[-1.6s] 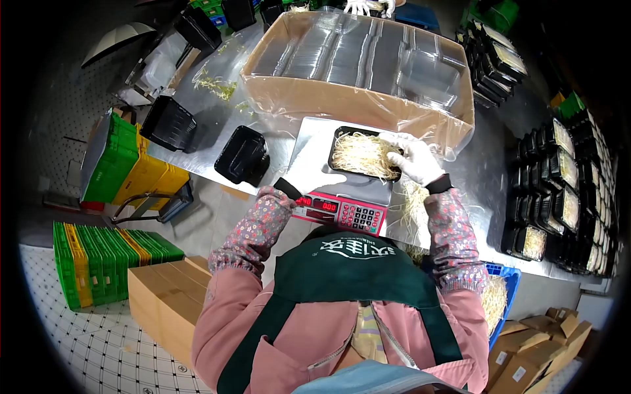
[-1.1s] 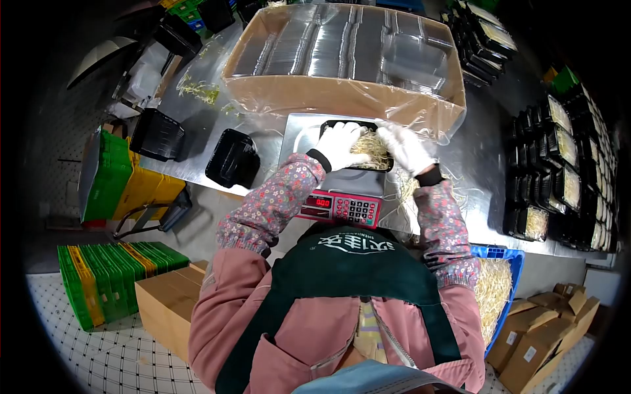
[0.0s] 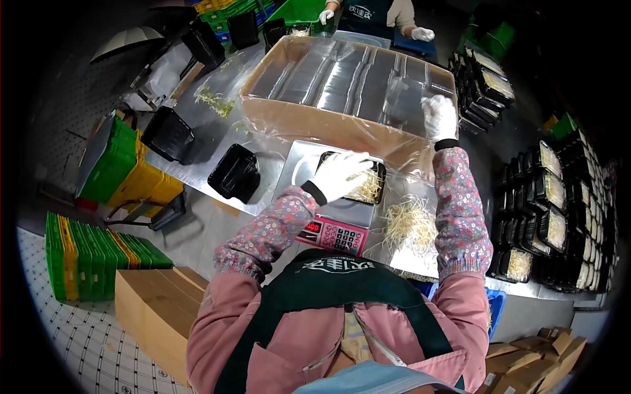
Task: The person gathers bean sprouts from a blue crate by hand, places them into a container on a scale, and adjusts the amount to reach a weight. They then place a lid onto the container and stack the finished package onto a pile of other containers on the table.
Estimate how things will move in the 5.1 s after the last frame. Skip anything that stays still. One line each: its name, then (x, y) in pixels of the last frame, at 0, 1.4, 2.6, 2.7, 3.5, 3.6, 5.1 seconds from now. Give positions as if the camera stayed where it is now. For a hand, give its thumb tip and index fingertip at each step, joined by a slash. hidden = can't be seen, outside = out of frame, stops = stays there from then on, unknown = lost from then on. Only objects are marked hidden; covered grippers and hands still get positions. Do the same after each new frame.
black tray of bean sprouts: (355, 178) (348, 179) (511, 273) (525, 272) (528, 266) stops
clear plastic lid: (409, 101) (348, 178) (511, 273) (525, 272) (530, 267) stops
black plastic tray: (234, 172) (234, 172) (234, 172) (234, 172) (234, 171) (233, 170) (444, 223)
left hand: (363, 178)/(368, 164) (326, 158)/(328, 154) (424, 210)/(429, 203) (426, 208)/(431, 203) (243, 179)/(237, 180) (242, 176)/(234, 180) (448, 373)/(471, 364)
right hand: (423, 104)/(425, 103) (377, 163)/(378, 165) (512, 289)/(512, 288) (524, 287)/(523, 289) (455, 268)/(476, 264) (433, 271)/(458, 264) (449, 384)/(457, 390)

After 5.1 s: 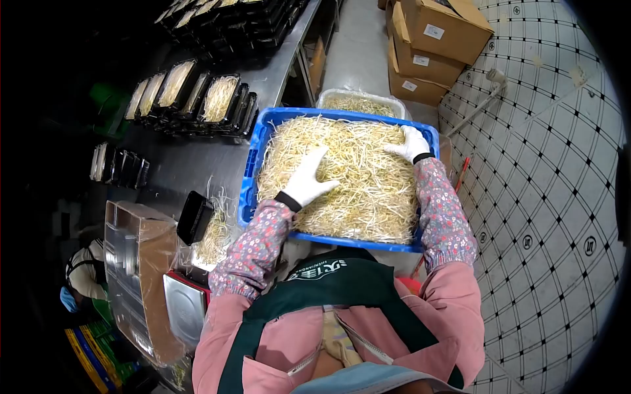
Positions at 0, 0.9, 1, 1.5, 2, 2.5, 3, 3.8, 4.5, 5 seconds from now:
bunch of bean sprouts: hidden hidden hidden hidden hidden hidden hidden (330, 191) (316, 174) (362, 144)
left hand: (336, 184)/(325, 148) (369, 152)/(368, 126) (371, 148)/(369, 129) (323, 152)/(323, 119) (313, 207)/(318, 185) (324, 180)/(327, 162) (307, 137)/(294, 117) (311, 198)/(309, 184) (307, 195)/(304, 141) (296, 184)/(300, 171)
right hand: (386, 149)/(403, 127) (391, 154)/(397, 130) (393, 151)/(396, 131) (354, 160)/(361, 121) (343, 212)/(343, 186) (349, 160)/(353, 140) (342, 127)/(351, 112) (348, 195)/(345, 179) (336, 202)/(332, 142) (362, 151)/(366, 144)

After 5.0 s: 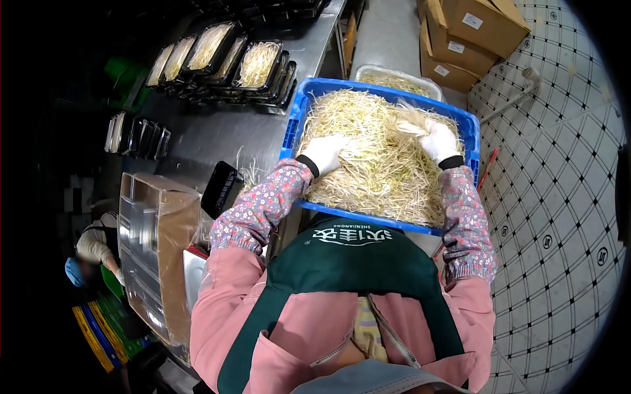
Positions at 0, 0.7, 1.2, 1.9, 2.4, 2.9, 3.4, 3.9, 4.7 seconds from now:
black plastic tray: (222, 189) (222, 189) (222, 189) (222, 189) (209, 202) (195, 284) (196, 286) (196, 279) (196, 279)
bunch of bean sprouts: (414, 124) (343, 162) (367, 129) (360, 152) (262, 162) (200, 270) stops
left hand: (341, 159)/(347, 145) (323, 176)/(318, 158) (243, 168)/(233, 153) (211, 208)/(210, 209) (197, 213)/(177, 211) (187, 294)/(177, 293) (191, 296)/(177, 293) (179, 306)/(162, 304) (190, 296)/(168, 299)
right hand: (413, 131)/(416, 124) (336, 182)/(355, 126) (362, 153)/(375, 102) (358, 176)/(360, 148) (264, 192)/(253, 167) (193, 284)/(182, 285) (189, 297)/(174, 293) (191, 286)/(159, 272) (154, 283)/(155, 282)

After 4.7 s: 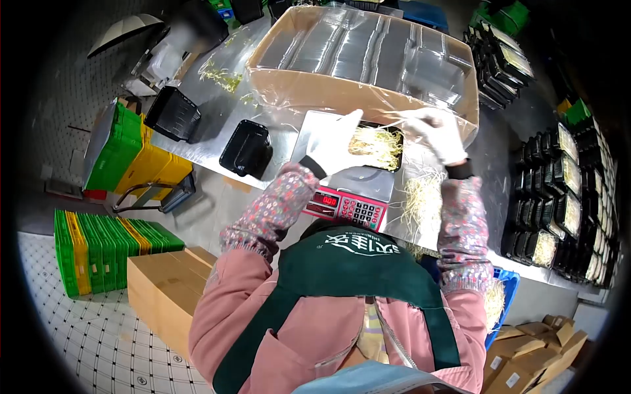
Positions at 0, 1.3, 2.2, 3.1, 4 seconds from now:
left hand: (368, 158)/(359, 114) (374, 162)/(379, 128) (358, 145)/(362, 127) (373, 159)/(378, 128) (379, 145)/(380, 126)
right hand: (408, 121)/(406, 119) (449, 196)/(453, 191) (419, 143)/(419, 140) (446, 154)/(447, 152) (413, 94)/(416, 80)

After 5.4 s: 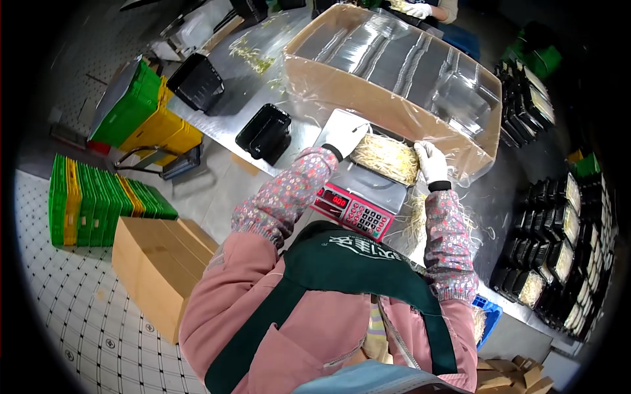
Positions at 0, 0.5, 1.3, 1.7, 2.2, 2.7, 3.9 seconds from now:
black plastic tray: (385, 158) (386, 155) (502, 269) (540, 292) stops
clear plastic lid: (385, 157) (386, 155) (503, 268) (541, 292) stops
black plastic tray: (263, 132) (263, 132) (263, 132) (263, 132) (266, 130) (259, 107) (469, 252)
bunch of bean sprouts: (385, 159) (386, 157) (501, 269) (540, 292) stops
left hand: (365, 129)/(364, 127) (361, 141)/(362, 136) (473, 223)/(478, 204) (463, 205)/(468, 198) (278, 131)/(268, 128) (267, 111)/(252, 109) (429, 352)/(449, 348)
right hand: (416, 145)/(416, 144) (419, 163)/(424, 172) (512, 283)/(516, 281) (539, 303)/(536, 304) (495, 306)/(499, 310) (444, 275)/(466, 280) (415, 386)/outside

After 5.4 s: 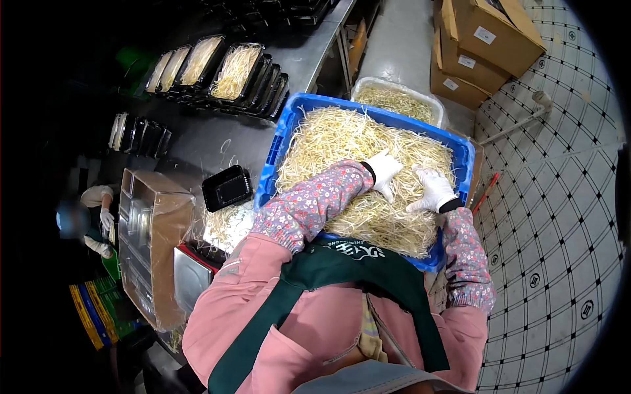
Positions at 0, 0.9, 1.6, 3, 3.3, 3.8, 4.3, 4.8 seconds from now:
bunch of bean sprouts: hidden hidden hidden hidden hidden (335, 208) (346, 181) (317, 158)
left hand: (388, 202)/(395, 172) (355, 140)/(361, 120) (307, 231)/(311, 221) (324, 206)/(332, 185) (336, 151)/(334, 124) (314, 221)/(328, 176) (323, 191)/(322, 170) (310, 213)/(325, 178)
right hand: (411, 210)/(416, 167) (368, 152)/(374, 127) (380, 216)/(377, 205) (346, 216)/(350, 186) (374, 141)/(386, 125) (357, 230)/(359, 178) (367, 191)/(363, 164) (335, 183)/(331, 141)

